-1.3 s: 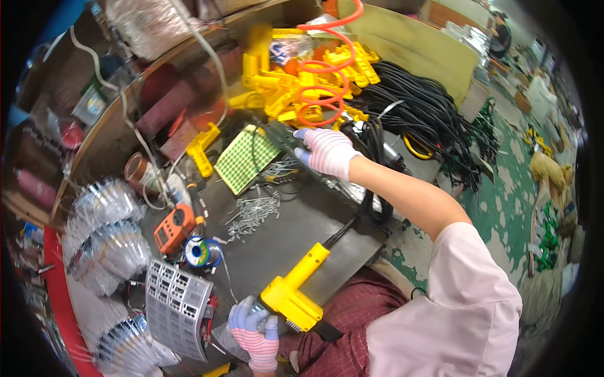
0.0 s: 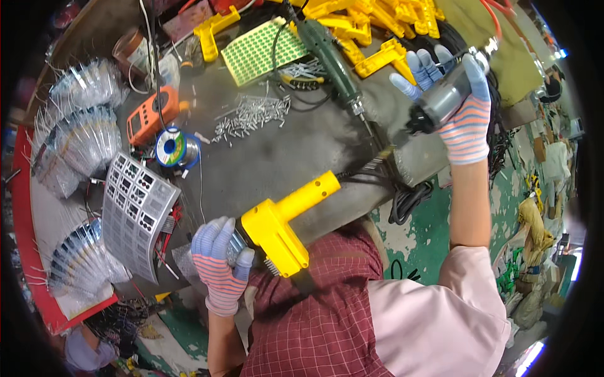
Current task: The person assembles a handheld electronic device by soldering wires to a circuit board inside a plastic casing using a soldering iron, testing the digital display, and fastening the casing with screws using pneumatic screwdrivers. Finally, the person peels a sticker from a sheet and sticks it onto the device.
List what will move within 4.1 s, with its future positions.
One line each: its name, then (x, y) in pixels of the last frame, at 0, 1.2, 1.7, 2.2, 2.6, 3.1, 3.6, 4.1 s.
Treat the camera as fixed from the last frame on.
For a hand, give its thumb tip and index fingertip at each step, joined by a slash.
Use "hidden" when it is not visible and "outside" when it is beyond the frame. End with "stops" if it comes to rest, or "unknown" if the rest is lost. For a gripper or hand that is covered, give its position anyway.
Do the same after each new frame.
yellow handheld device: (272, 229) (271, 232) (271, 231) (271, 230) (274, 230) (282, 230) (289, 220) (286, 220)
silver pneumatic screwdriver: (442, 100) (355, 155) (344, 152) (354, 149) (370, 141) (430, 96) (417, 96) (416, 100)
left hand: (255, 249)/(230, 223) (256, 255)/(227, 227) (260, 253)/(232, 224) (265, 252)/(240, 223) (265, 251)/(236, 220) (278, 252)/(248, 228) (286, 242)/(249, 218) (283, 245)/(249, 220)
right hand: (470, 63)/(443, 51) (382, 125)/(375, 112) (360, 111)/(360, 109) (363, 113)/(364, 111) (385, 102)/(391, 98) (422, 68)/(419, 71) (402, 79)/(425, 79) (274, 101)/(269, 75)

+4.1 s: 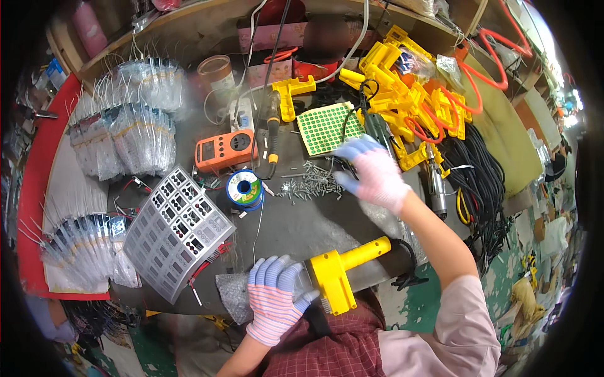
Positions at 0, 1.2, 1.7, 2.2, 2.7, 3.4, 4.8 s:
yellow handheld device: (330, 273) (338, 289) (338, 289) (338, 289) (338, 289) (331, 283) (347, 239)
sheet of green dot stickers: (329, 128) (287, 240) (284, 236) (319, 215) (348, 163) stops
bundled black power cord: (408, 276) (408, 276) (408, 276) (408, 276) (408, 276) (397, 284) (423, 200)
left hand: (318, 294)/(297, 267) (280, 266)/(282, 245) (283, 266)/(271, 247) (317, 251)/(309, 233) (322, 277)/(316, 237) (302, 295)/(300, 256) (300, 277)/(289, 243)
right hand: (340, 176)/(341, 153) (303, 276)/(304, 254) (292, 259)/(293, 245) (337, 247)/(342, 236) (358, 304)/(363, 298) (390, 293)/(400, 289) (418, 214)/(416, 200)

